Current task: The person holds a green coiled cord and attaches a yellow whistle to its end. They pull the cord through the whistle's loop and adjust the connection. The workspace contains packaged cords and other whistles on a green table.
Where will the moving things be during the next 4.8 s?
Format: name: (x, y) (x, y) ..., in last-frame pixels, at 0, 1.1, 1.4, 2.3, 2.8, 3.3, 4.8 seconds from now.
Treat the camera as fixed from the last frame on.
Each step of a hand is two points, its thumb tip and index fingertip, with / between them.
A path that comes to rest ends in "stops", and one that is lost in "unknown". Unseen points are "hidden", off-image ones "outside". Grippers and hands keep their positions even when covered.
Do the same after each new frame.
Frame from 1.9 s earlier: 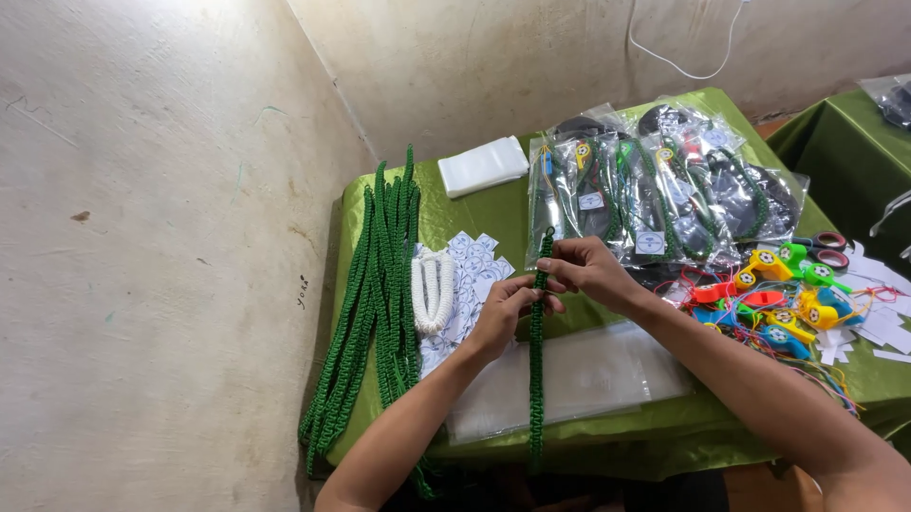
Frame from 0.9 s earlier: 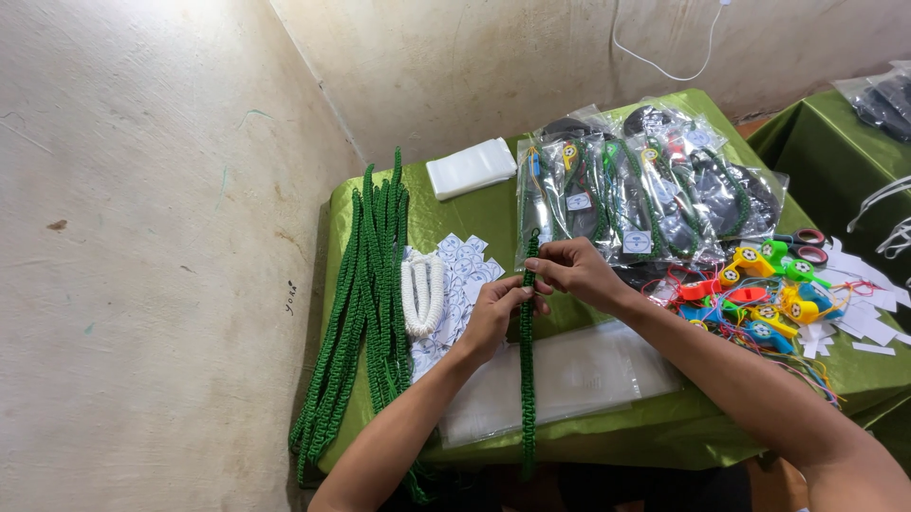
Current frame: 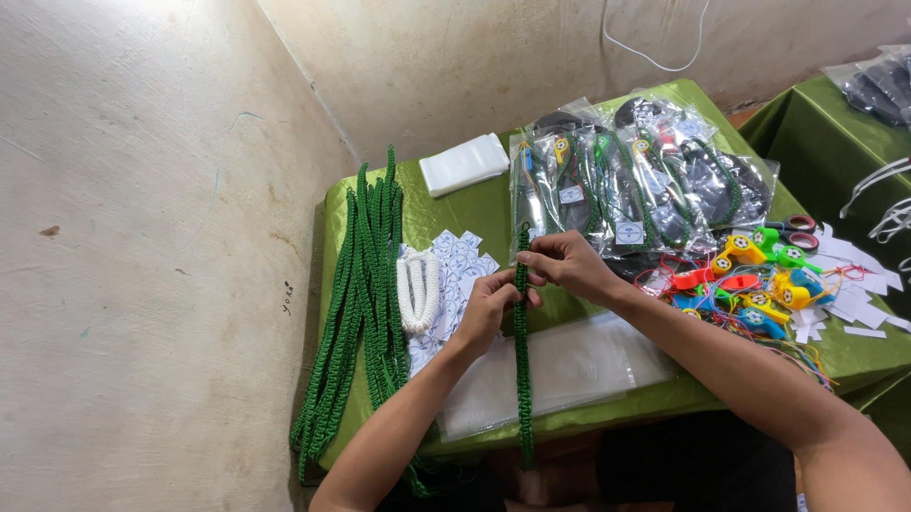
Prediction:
green braided cord: (522, 366) (527, 359) (529, 354) (532, 357) (539, 354) (538, 354) (537, 344)
left hand: (521, 288)/(539, 278) (534, 272)/(550, 270) (522, 269)/(542, 269) (526, 269)/(543, 279) (546, 286)/(552, 273) (547, 284)/(551, 276) (541, 277)/(549, 279)
right hand: (517, 260)/(532, 278) (517, 253)/(537, 278) (525, 241)/(546, 272) (527, 252)/(523, 269) (529, 246)/(524, 261) (519, 248)/(535, 270) (518, 253)/(534, 279)

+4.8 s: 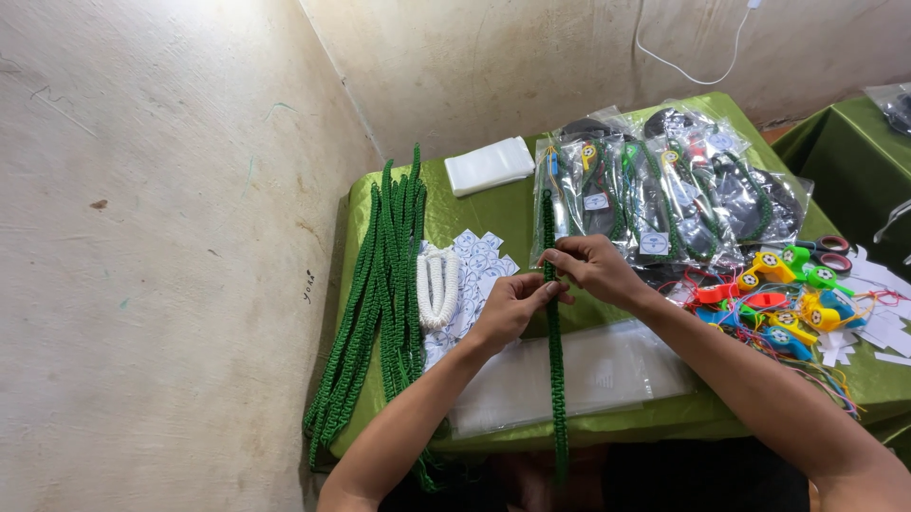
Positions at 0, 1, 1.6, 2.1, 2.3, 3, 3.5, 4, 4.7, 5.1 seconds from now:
green braided cord: (555, 347) (554, 345) (556, 346) (555, 344) (555, 339) (562, 337) (553, 335) (553, 335) (549, 334) (548, 329)
left hand: (562, 281)/(571, 284) (568, 291)/(572, 286) (568, 293)/(576, 294) (564, 283)/(573, 283) (573, 298)/(574, 278) (575, 307)/(572, 283) (564, 287)/(562, 290) (573, 287)/(570, 286) (564, 283)/(560, 294) (564, 282)/(561, 291)
right hand: (541, 255)/(556, 281) (557, 240)/(563, 263) (580, 224)/(575, 239) (551, 254)/(561, 271) (552, 249)/(564, 269) (553, 244)/(567, 265) (554, 239)/(566, 261) (551, 250)/(562, 274) stops

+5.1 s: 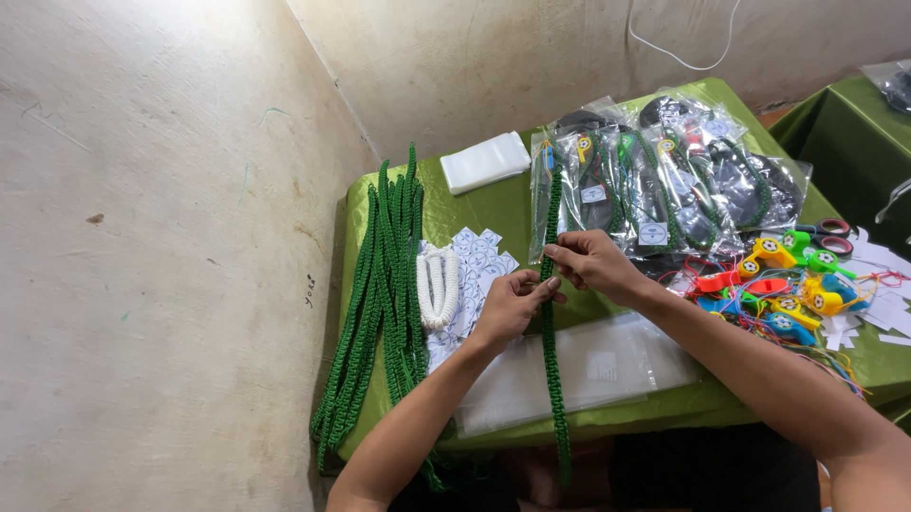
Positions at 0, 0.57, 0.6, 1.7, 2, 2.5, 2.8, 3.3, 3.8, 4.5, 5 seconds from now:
green braided cord: (548, 326) (552, 320) (553, 319) (557, 307) (560, 306) (557, 304) (560, 303) (554, 311) (553, 309) (555, 306) (558, 301)
left hand: (563, 278)/(560, 287) (565, 275)/(563, 283) (565, 275)/(563, 283) (572, 298)/(570, 291) (573, 299)/(571, 296) (569, 293)/(569, 288) (575, 303)/(569, 298) (568, 280)/(567, 293) (562, 276)/(558, 307) (566, 278)/(561, 300) (575, 299)/(565, 298)
right hand: (550, 249)/(560, 271) (548, 249)/(561, 271) (546, 249)/(560, 272) (554, 239)/(565, 261) (553, 239)/(564, 260) (554, 235)/(566, 258) (561, 227)/(569, 252) (550, 253)/(564, 272) (551, 251)/(562, 271) stops

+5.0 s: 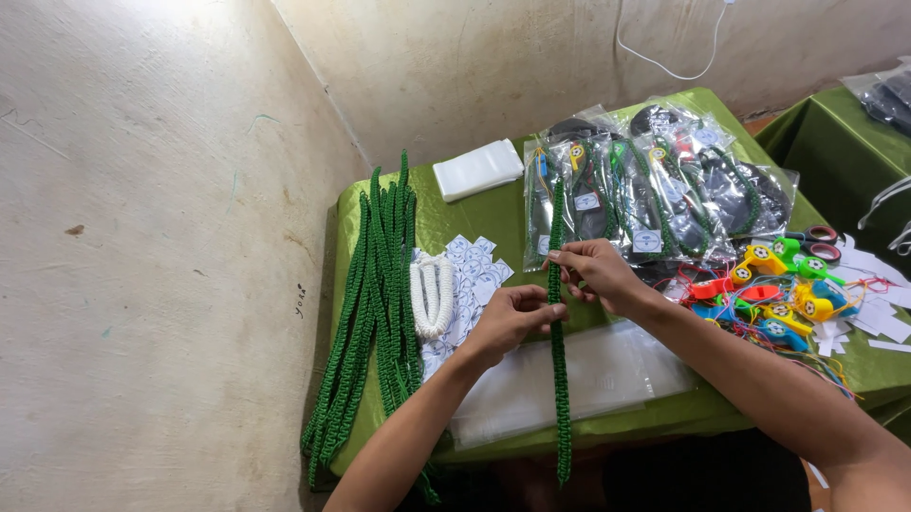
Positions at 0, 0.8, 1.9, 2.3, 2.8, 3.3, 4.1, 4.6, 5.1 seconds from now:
green braided cord: (555, 310) (558, 303) (551, 291) (551, 291) (560, 291) (572, 288) (585, 287) (584, 285) (576, 285)
left hand: (572, 308)/(562, 307) (574, 314)/(561, 332) (565, 299)/(563, 322) (565, 299)/(564, 324) (570, 306)/(569, 332) (575, 315)/(573, 338) (585, 332)/(583, 350) (589, 333)/(581, 352) (587, 325)/(576, 348)
right hand: (550, 253)/(560, 276) (554, 249)/(567, 271) (555, 258)/(563, 277) (555, 251)/(549, 267) (571, 235)/(552, 238) (600, 209)/(579, 221) (607, 210)/(597, 223) (605, 204)/(589, 218) (615, 193)/(565, 202)

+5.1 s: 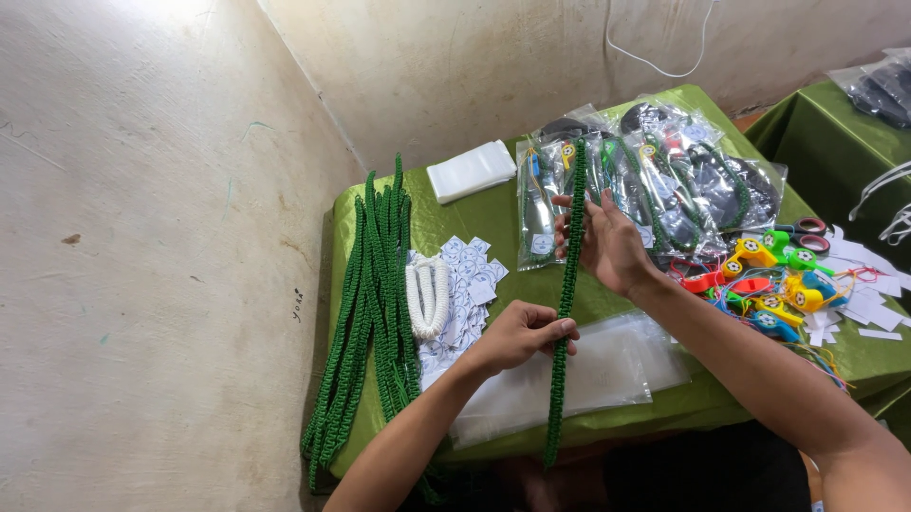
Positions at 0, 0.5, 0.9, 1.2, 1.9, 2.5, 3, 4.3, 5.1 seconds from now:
green braided cord: (568, 282) (560, 286) (550, 284) (543, 284) (545, 275) (548, 270) (548, 269) (553, 259) (556, 251)
left hand: (580, 321)/(569, 344) (574, 311)/(567, 337) (563, 297)/(564, 321) (558, 290)/(558, 317) (552, 288)/(563, 315) (566, 317)/(567, 306) (560, 296)/(564, 311) (570, 313)/(565, 315) (577, 338)/(573, 321)
right hand: (605, 190)/(556, 200) (559, 239)/(550, 215) (552, 247)/(548, 255) (548, 270)/(558, 286) (546, 258)/(555, 274) (549, 259)/(556, 273) (548, 258)/(554, 271) (552, 248)/(555, 262) (549, 250)/(560, 272)

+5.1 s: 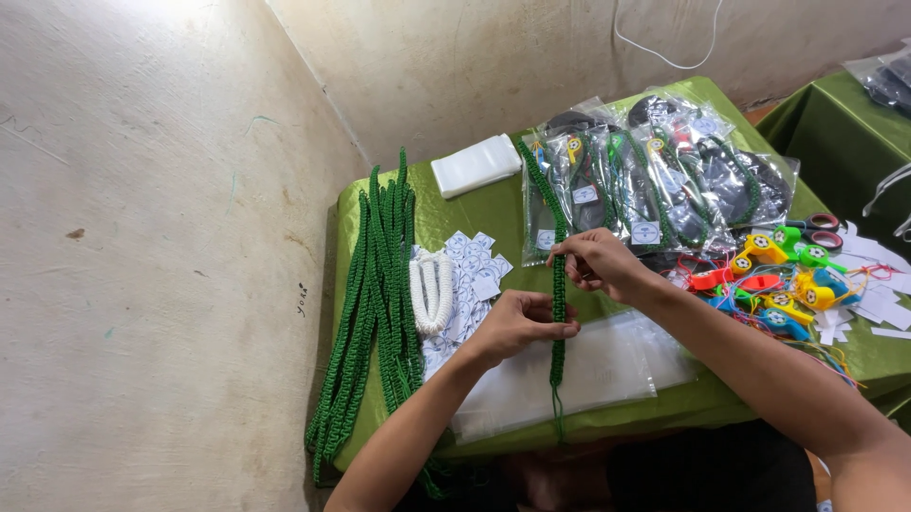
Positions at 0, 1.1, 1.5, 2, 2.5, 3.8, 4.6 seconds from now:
left hand: (580, 333)/(576, 316) (571, 298)/(577, 319) (576, 349)/(580, 317) (580, 329)/(580, 320) (581, 351)/(582, 326) (565, 377)/(586, 310) (573, 372)/(588, 340)
right hand: (552, 245)/(564, 267) (552, 248)/(564, 266) (553, 246)/(567, 266) (556, 245)/(560, 259) (557, 245)/(558, 257) (557, 234)/(573, 258) (560, 231)/(577, 253)

